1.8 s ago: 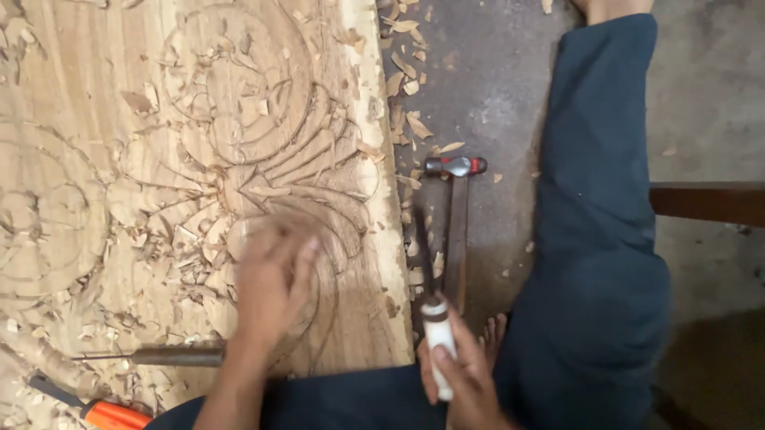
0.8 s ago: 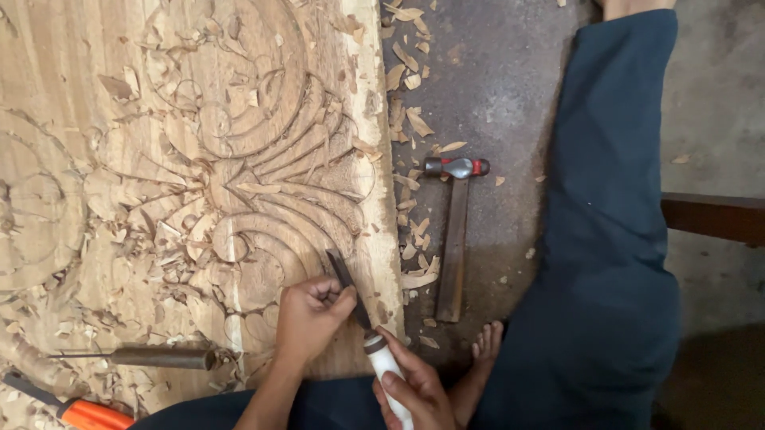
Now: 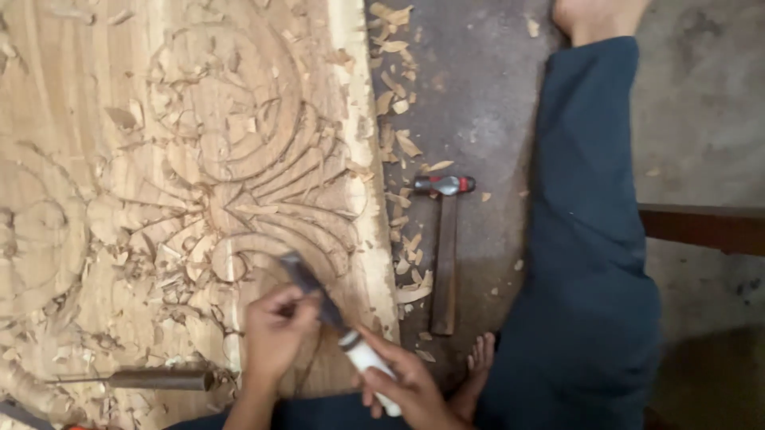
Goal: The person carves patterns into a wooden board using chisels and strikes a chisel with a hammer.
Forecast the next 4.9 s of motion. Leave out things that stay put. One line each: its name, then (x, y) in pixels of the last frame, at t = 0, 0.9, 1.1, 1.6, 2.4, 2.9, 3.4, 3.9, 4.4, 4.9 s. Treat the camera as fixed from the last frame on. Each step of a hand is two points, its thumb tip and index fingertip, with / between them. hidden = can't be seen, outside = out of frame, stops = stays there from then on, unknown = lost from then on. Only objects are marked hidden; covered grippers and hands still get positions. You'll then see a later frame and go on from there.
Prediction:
white-handled chisel: (344, 334) (378, 329) (360, 307) (379, 327) (381, 323) (372, 316) (307, 314) (383, 323) (375, 314) (378, 303)
left hand: (314, 299)/(318, 298) (354, 286)/(346, 302) (334, 269)/(330, 284) (353, 286)/(353, 298) (354, 283)/(351, 295) (346, 274)/(341, 289) (269, 276)/(272, 290) (356, 284)/(353, 294) (347, 273)/(346, 286) (348, 268)/(351, 273)
right hand: (367, 375)/(360, 327) (398, 361)/(389, 323) (378, 332)/(369, 292) (404, 354)/(392, 317) (404, 351)/(392, 313) (393, 343)/(381, 306) (333, 352)/(323, 302) (405, 353)/(394, 318) (396, 346)/(385, 308) (402, 333)/(390, 298)

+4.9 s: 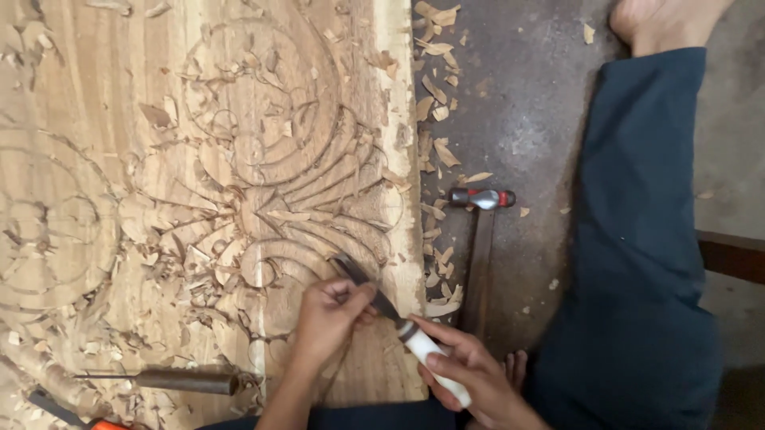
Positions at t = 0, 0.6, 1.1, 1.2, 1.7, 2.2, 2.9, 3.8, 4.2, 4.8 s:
white-handled chisel: (403, 326) (404, 326) (329, 304) (317, 326) (415, 329) (445, 314) (376, 326) (333, 304) (381, 318) (380, 315)
left hand: (372, 289)/(375, 295) (370, 288)/(372, 298) (298, 268)/(305, 277) (280, 286)/(288, 289) (269, 301)/(252, 262) (273, 289)/(264, 267) (332, 290)/(338, 300) (300, 273)/(310, 284) (335, 283)/(338, 299) (334, 281)/(338, 296)
right hand: (429, 359)/(414, 321) (429, 356)/(412, 318) (367, 342)/(358, 302) (346, 372)/(339, 318) (426, 416)/(433, 336) (460, 365)/(458, 315) (408, 358)/(400, 318) (365, 335)/(355, 298) (421, 351)/(412, 311) (411, 341)/(398, 307)

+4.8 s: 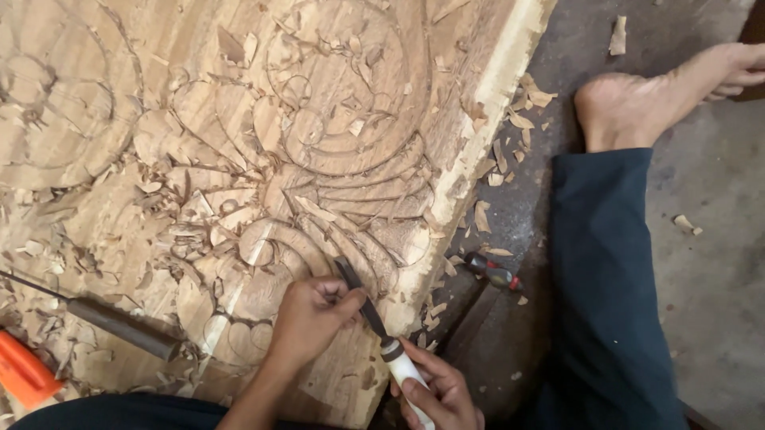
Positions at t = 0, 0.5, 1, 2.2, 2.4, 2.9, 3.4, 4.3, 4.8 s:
white-handled chisel: (388, 345) (326, 315) (393, 331) (389, 331) (384, 327) (347, 317) (393, 320) (327, 314) (383, 304)
left hand: (363, 296)/(359, 311) (300, 274)/(305, 281) (331, 280)/(341, 276) (360, 288)/(352, 307) (356, 285)/(352, 301) (304, 274)/(309, 278) (362, 280)/(357, 297) (292, 264)/(300, 273) (351, 271)/(360, 280)
right hand: (406, 382)/(399, 341) (347, 366)/(346, 319) (411, 372)/(412, 328) (409, 367)/(403, 326) (406, 364)/(399, 324) (371, 360)/(365, 317) (419, 352)/(411, 314) (365, 350)/(359, 308) (409, 336)/(401, 299)

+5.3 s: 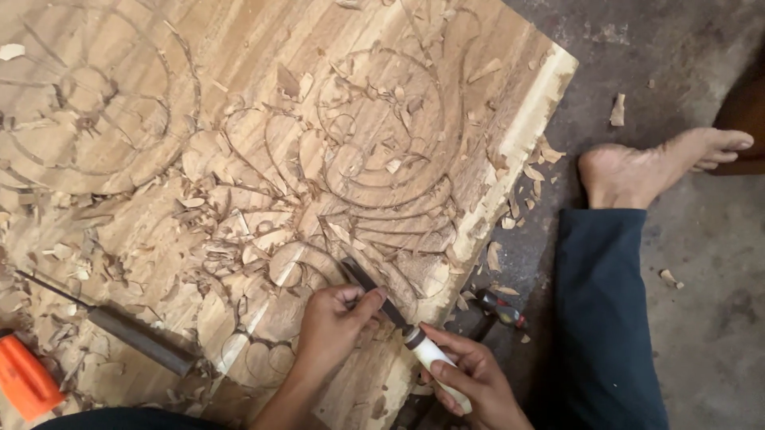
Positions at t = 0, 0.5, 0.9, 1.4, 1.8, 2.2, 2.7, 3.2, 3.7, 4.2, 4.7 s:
white-handled chisel: (409, 333) (374, 327) (466, 305) (406, 328) (406, 323) (414, 328) (406, 320) (465, 315) (456, 314) (466, 320) (470, 323)
left hand: (381, 294)/(384, 306) (335, 285)/(341, 289) (341, 274)/(342, 260) (381, 299)/(382, 307) (376, 291)/(382, 297) (402, 307)/(406, 327) (396, 298)/(404, 315) (380, 310)/(376, 291) (385, 326)/(411, 296) (321, 289)/(345, 254) (353, 325)/(379, 333)
right hand: (432, 365)/(421, 328) (398, 366)/(390, 322) (478, 356)/(475, 311) (437, 359)/(422, 324) (431, 349)/(416, 316) (496, 343)/(476, 322) (510, 340)/(469, 320) (477, 374)/(470, 325) (463, 368)/(465, 318) (472, 376)/(471, 317) (469, 376)/(467, 320)

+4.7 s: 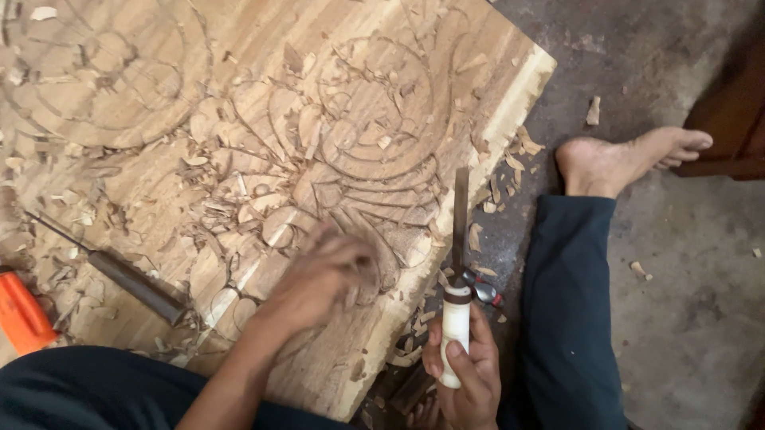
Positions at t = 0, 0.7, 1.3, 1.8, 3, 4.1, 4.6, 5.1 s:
white-handled chisel: (458, 285) (514, 338) (478, 364) (441, 353) (451, 231) stops
narrow chisel with dark wooden handle: (106, 265) (106, 265) (106, 265) (106, 265) (366, 287) (409, 253) (412, 282) (372, 266)
ball-peen hammer with red head: (478, 299) (478, 299) (478, 299) (478, 299) (466, 349) (546, 386) (504, 308) (549, 340)
left hand: (347, 296)/(372, 303) (317, 289)/(319, 272) (335, 283)/(332, 257) (387, 297)/(391, 290) (371, 314)/(375, 305) (430, 265)/(419, 254) (446, 277)/(427, 278) (399, 259)/(392, 266)
right hand: (454, 343)/(456, 295) (478, 390)/(478, 332) (452, 401)/(460, 350) (418, 383)/(429, 341) (461, 333)/(519, 307) (550, 385)/(594, 346) (520, 353)/(542, 324) (519, 362)/(550, 323)

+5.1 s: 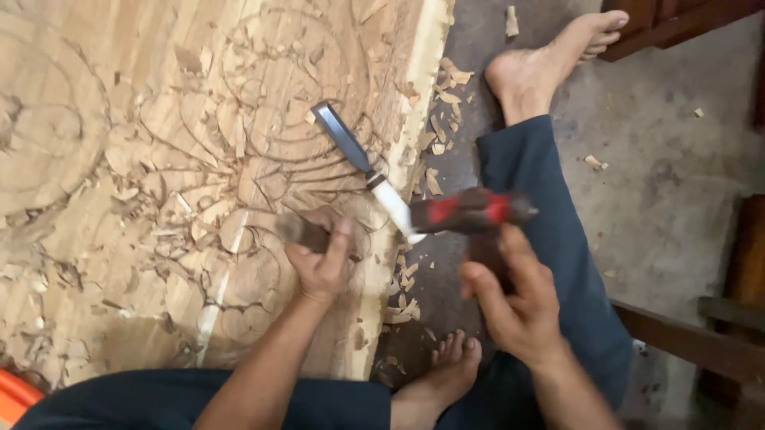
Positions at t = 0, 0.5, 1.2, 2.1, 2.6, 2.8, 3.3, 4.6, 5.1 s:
white-handled chisel: (372, 176) (372, 176) (372, 176) (372, 176) (376, 174) (375, 198) (352, 364) (354, 373) (363, 363)
narrow chisel with dark wooden handle: (313, 236) (209, 227) (364, 236) (143, 192) (121, 230) (147, 271) stops
ball-peen hammer with red head: (484, 245) (481, 270) (493, 266) (485, 256) (479, 242) stops
left hand: (339, 222)/(335, 231) (249, 211)/(233, 209) (392, 233)/(375, 243) (159, 159)/(164, 180) (183, 249)/(183, 218) (272, 287)/(275, 261) (359, 298)/(342, 309) (358, 305)/(339, 322) (359, 300)/(345, 315)
right hand: (463, 273)/(479, 229) (478, 245)/(492, 213) (485, 252)/(509, 204) (468, 256)/(484, 209) (383, 219)/(397, 172) (371, 232)/(373, 208) (335, 387)/(327, 357) (333, 411)/(321, 384) (344, 394)/(327, 371)

